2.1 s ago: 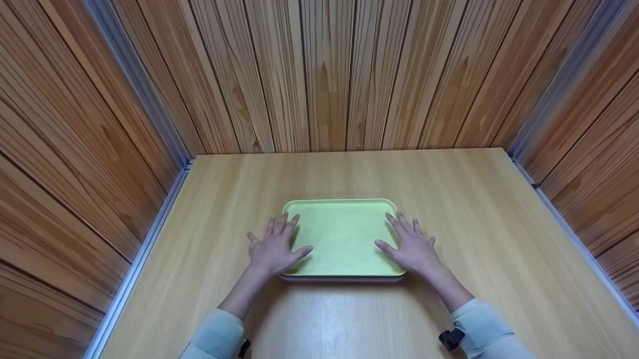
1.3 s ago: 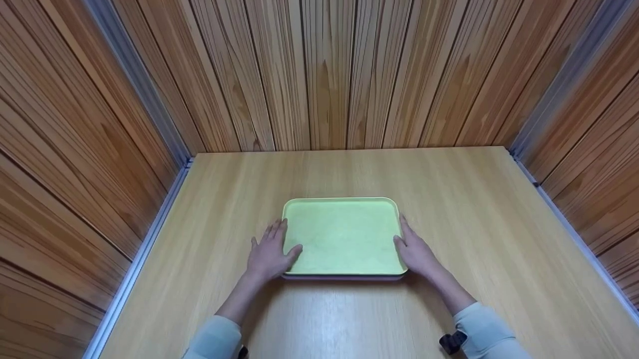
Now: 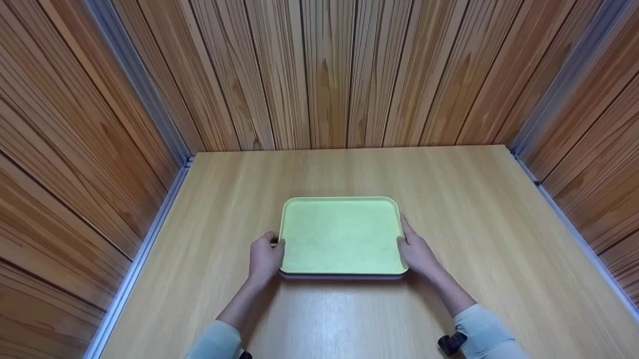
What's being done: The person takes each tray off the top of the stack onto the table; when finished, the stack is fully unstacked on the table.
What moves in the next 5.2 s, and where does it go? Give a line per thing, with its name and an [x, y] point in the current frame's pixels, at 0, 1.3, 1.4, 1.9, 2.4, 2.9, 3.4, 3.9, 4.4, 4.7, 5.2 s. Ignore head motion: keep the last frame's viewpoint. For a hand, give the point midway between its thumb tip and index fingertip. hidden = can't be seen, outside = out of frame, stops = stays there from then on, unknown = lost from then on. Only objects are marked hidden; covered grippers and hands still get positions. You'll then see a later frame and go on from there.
light green tray: [341, 234] [329, 233] [328, 233] [320, 234] [315, 232] [291, 232] [268, 229] [248, 231] [230, 232] [225, 234] [223, 236]
left hand: [288, 240] [274, 238] [272, 238] [265, 238] [259, 236] [234, 236] [213, 237] [195, 242] [179, 246] [173, 247] [168, 245]

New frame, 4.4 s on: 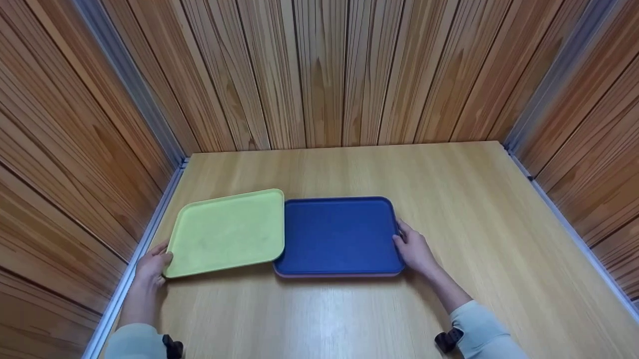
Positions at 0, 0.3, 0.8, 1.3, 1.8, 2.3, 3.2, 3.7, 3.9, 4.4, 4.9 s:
left hand: [176, 248] [170, 249] [164, 247] [165, 242] [171, 237] [179, 225] [263, 222] [279, 226] [282, 227] stops

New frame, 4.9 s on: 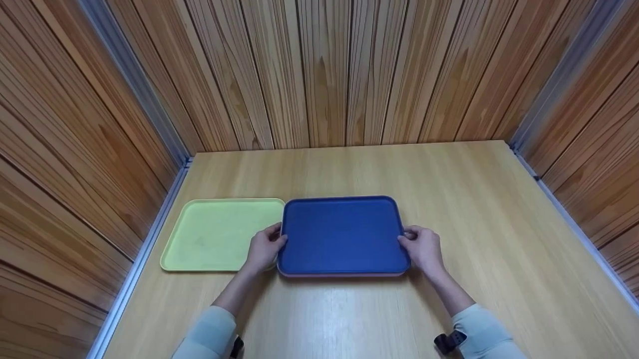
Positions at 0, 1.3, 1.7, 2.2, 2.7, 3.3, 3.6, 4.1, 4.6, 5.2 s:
dark blue tray: [341, 234] [353, 232] [357, 219] [354, 211] [352, 200] [349, 191] [349, 188] [345, 185] [340, 181] [338, 178]
right hand: [405, 235] [418, 235] [420, 228] [416, 217] [411, 206] [407, 196] [405, 192] [402, 189] [396, 187] [394, 183]

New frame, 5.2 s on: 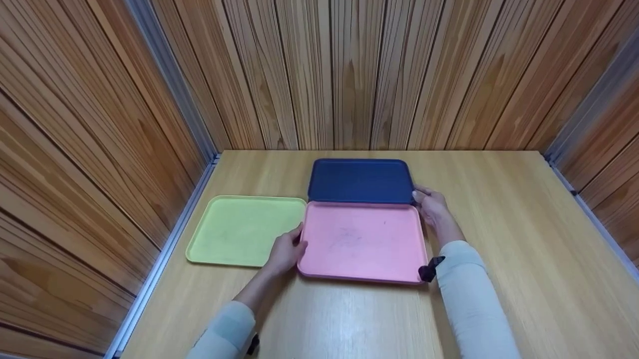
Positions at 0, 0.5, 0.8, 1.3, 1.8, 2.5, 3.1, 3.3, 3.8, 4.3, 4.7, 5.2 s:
right hand: [419, 190] [418, 188] [418, 190] [415, 190] [414, 193] [415, 190] [422, 202] [421, 206] [420, 218] [423, 234] [425, 244] [426, 248]

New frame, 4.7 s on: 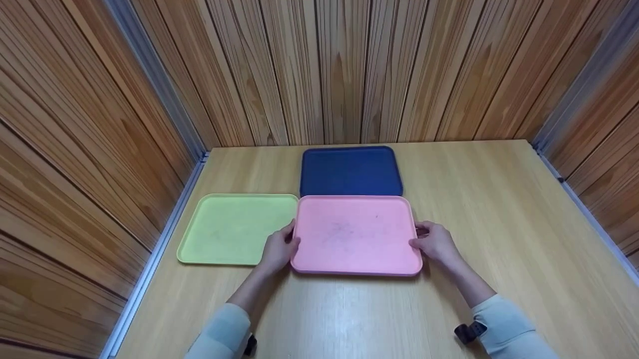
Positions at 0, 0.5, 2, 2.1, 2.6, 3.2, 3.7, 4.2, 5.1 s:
pink tray: [355, 234] [356, 234] [366, 232] [368, 232] [382, 231] [405, 223] [423, 215] stops
right hand: [417, 235] [418, 240] [430, 238] [432, 238] [448, 236] [470, 231] [486, 224] unknown

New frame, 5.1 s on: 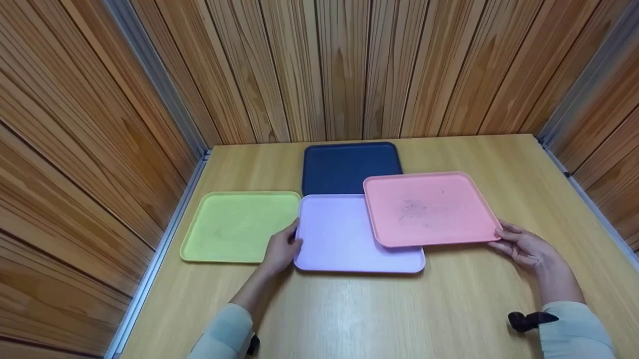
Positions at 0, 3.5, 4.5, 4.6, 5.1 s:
pink tray: [428, 208] [463, 184] stops
right hand: [502, 227] [535, 205] [538, 206] [539, 206] [528, 212]

